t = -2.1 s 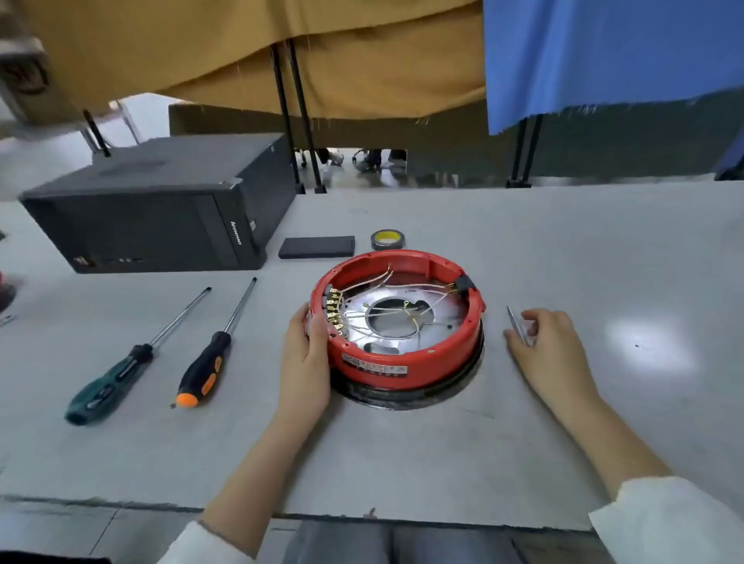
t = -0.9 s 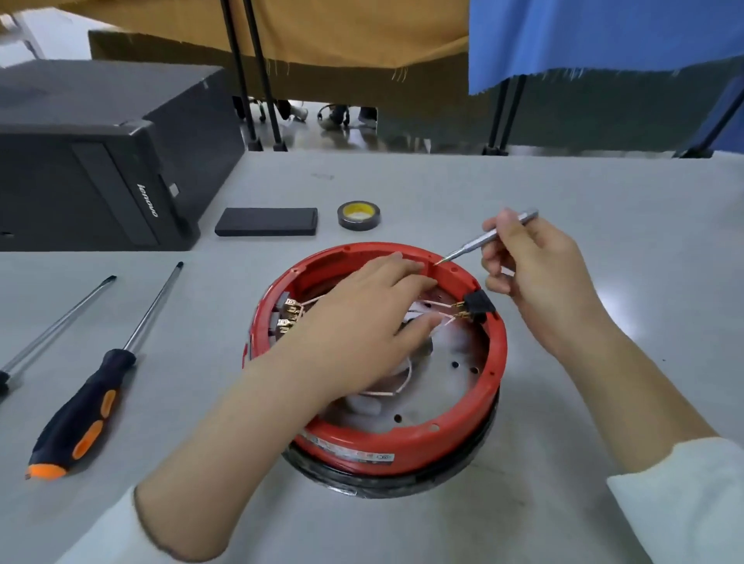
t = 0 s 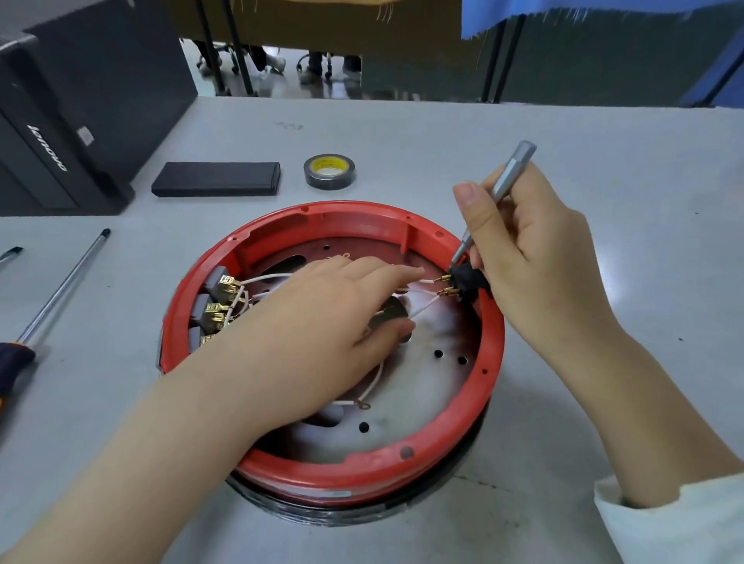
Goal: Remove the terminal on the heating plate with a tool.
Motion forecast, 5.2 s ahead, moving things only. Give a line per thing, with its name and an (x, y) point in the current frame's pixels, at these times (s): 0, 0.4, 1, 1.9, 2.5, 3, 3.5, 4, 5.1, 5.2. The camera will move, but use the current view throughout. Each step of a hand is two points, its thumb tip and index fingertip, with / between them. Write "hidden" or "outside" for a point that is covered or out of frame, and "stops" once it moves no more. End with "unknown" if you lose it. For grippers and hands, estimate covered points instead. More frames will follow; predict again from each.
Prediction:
small silver screwdriver: (492, 205) (492, 209) (495, 210) (501, 208) (511, 210) (519, 212) (516, 215) (515, 215) (505, 215) (507, 216)
short white wire with brass terminals: (425, 281) (425, 281) (425, 281) (406, 278) stops
left hand: (418, 316)/(437, 260) (413, 314)/(435, 263) (419, 312)/(438, 265) (444, 275)/(445, 287) (446, 276)/(448, 288) (446, 276)/(451, 287) (451, 276)/(449, 289) (450, 278)/(452, 289) stops
right hand: (464, 182)/(474, 215) (458, 185)/(475, 215) (470, 180)/(481, 216) (474, 174)/(480, 209) (493, 173)/(494, 212) (502, 170)/(495, 204) (495, 174)/(497, 206) (497, 175)/(498, 209) (489, 179)/(489, 215) (489, 181)/(487, 219)

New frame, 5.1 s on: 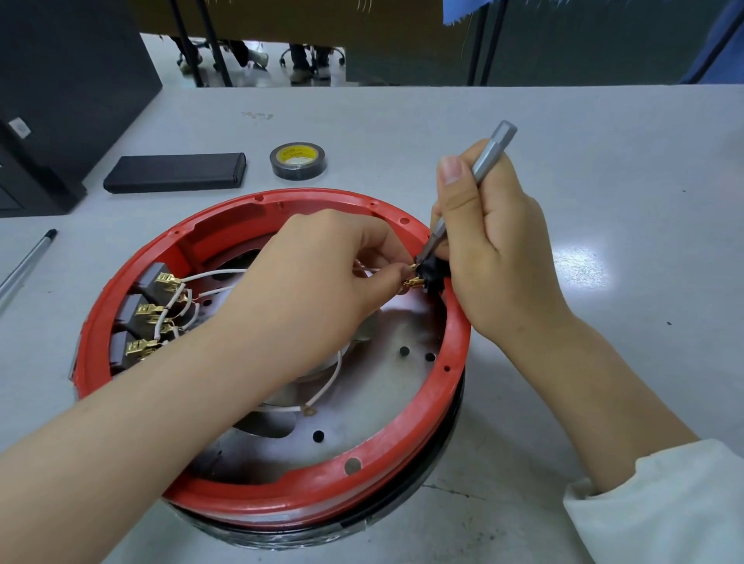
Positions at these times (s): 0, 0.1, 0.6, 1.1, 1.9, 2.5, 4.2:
small silver screwdriver: (465, 193) (467, 194) (465, 191) (453, 191) (455, 192) (462, 173) (494, 301)
round red heating plate housing: (274, 351) (274, 351) (274, 351) (274, 351) (274, 351) (292, 348) (297, 378)
left hand: (409, 268)/(415, 278) (407, 267)/(414, 279) (408, 265)/(413, 281) (407, 265)/(419, 276) (410, 264)/(418, 276) (210, 242)/(219, 187) (305, 277)/(387, 263)
right hand: (446, 153)/(446, 193) (446, 155)/(445, 198) (439, 151)/(441, 190) (424, 160)/(431, 196) (431, 156)/(436, 196) (455, 144)/(426, 174) (466, 267)/(489, 319)

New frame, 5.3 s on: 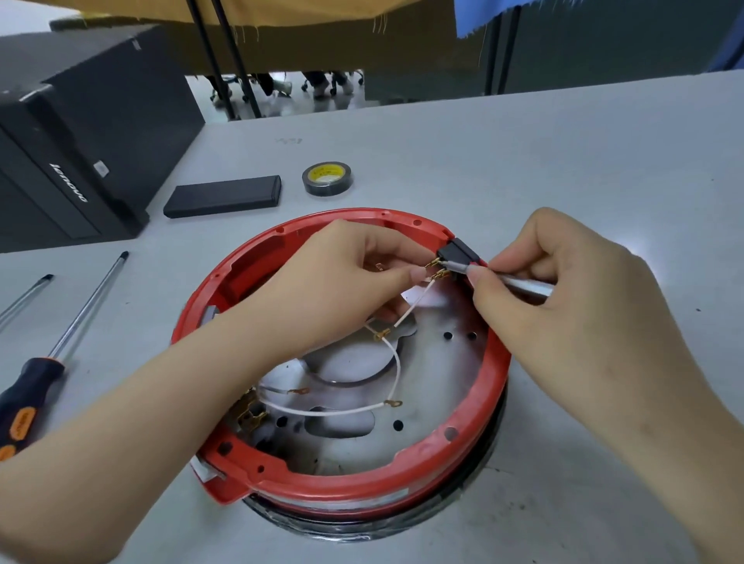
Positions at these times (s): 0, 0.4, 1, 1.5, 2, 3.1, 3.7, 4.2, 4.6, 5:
small silver screwdriver: (511, 281) (505, 287) (507, 288) (505, 277) (510, 280) (501, 283) (500, 281) (496, 291) (494, 287) (506, 281)
left hand: (424, 272)/(439, 272) (424, 272)/(444, 274) (426, 271)/(446, 271) (420, 256)/(423, 268) (429, 264)/(437, 265) (418, 262)/(436, 267) (417, 262)/(437, 268) (420, 262)/(440, 268) (419, 264)/(440, 270) (419, 265)/(438, 274)
right hand: (471, 271)/(494, 281) (465, 275)/(494, 286) (468, 277)/(490, 287) (466, 264)/(482, 272) (471, 272)/(481, 284) (455, 269)/(467, 274) (452, 271)/(469, 281) (457, 273)/(467, 268) (456, 271)/(472, 277) (460, 275)/(475, 282)

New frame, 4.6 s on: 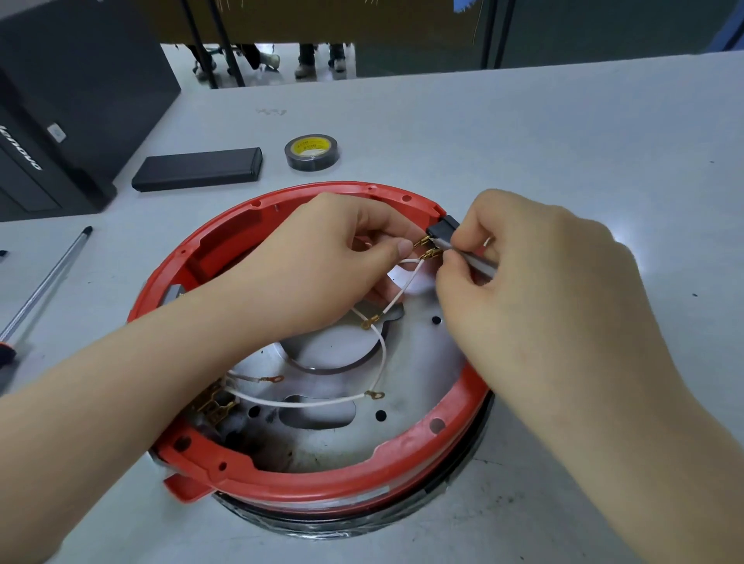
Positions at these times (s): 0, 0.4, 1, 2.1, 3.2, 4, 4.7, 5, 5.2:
small silver screwdriver: (488, 269) (501, 261) (494, 271) (507, 250) (482, 148) (475, 152) (476, 155) stops
left hand: (408, 242)/(430, 249) (408, 243)/(428, 254) (400, 243)/(425, 248) (426, 240)/(421, 258) (425, 247)/(420, 261) (418, 250)/(415, 262) stops
right hand: (447, 251)/(465, 257) (452, 254)/(468, 262) (446, 257)/(461, 254) (467, 247)/(480, 250) (451, 123)/(459, 161) (440, 129)/(455, 156) (444, 132)/(454, 161) (448, 127)/(452, 161) (450, 131)/(456, 163)

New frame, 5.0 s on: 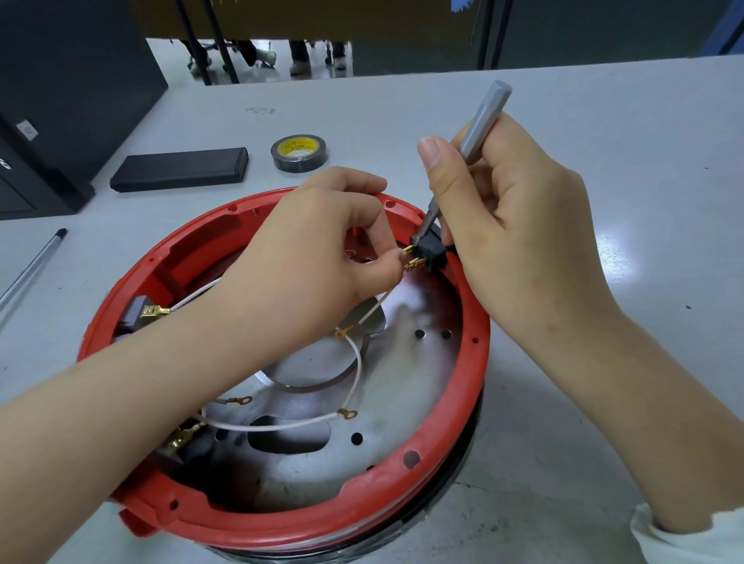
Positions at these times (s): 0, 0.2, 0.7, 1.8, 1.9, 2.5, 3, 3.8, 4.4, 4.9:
small silver screwdriver: (460, 163) (463, 165) (461, 165) (471, 170) (467, 171) (459, 178) (457, 187) (456, 189) (471, 187) (462, 163)
short white wire with brass terminals: (363, 261) (362, 260) (363, 263) (367, 265) (368, 264) (369, 263) (369, 262) (373, 262) (365, 263) (344, 254)
left hand: (405, 262)/(396, 274) (402, 260)/(393, 274) (403, 259)/(394, 273) (401, 259)/(403, 278) (402, 258)/(402, 277) (401, 255)/(397, 275) (400, 257)/(392, 276) (396, 255)/(384, 272) (392, 255)/(388, 276) (374, 196)/(368, 207)
right hand: (429, 133)/(434, 169) (431, 137)/(438, 171) (433, 139)/(440, 174) (451, 139)/(450, 182) (446, 141)/(446, 184) (437, 155)/(441, 198) (417, 175)/(440, 213) (419, 175)/(437, 212) (440, 167)/(444, 206) (430, 153)/(402, 170)

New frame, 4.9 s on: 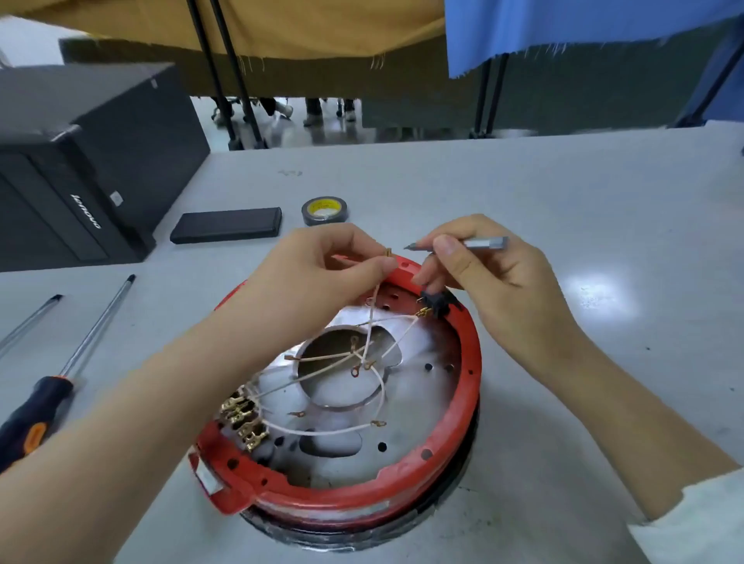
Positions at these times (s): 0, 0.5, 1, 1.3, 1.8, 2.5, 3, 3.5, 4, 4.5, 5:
small silver screwdriver: (458, 244) (406, 218) (407, 211) (397, 231) (462, 228) (506, 305) (502, 287) (499, 291) stops
round red heating plate housing: (338, 390) (338, 390) (349, 387) (347, 391) (334, 402) stops
short white wire with brass terminals: (373, 305) (369, 255) (390, 232) (380, 253) (401, 253) stops
left hand: (396, 263)/(391, 271) (353, 201)/(358, 210) (296, 261)/(315, 246) (297, 260)/(320, 246) (312, 265)/(318, 232) (432, 341)/(430, 340) (433, 332)/(424, 344) stops
right hand: (436, 237)/(416, 247) (355, 249)/(371, 216) (389, 233)/(384, 217) (381, 253)/(374, 240) (440, 208)/(422, 234) (470, 278)/(498, 307) (463, 278)/(456, 295) (457, 282)/(469, 304) (463, 285)/(462, 302) (456, 288)/(461, 308) (458, 288)/(463, 305)

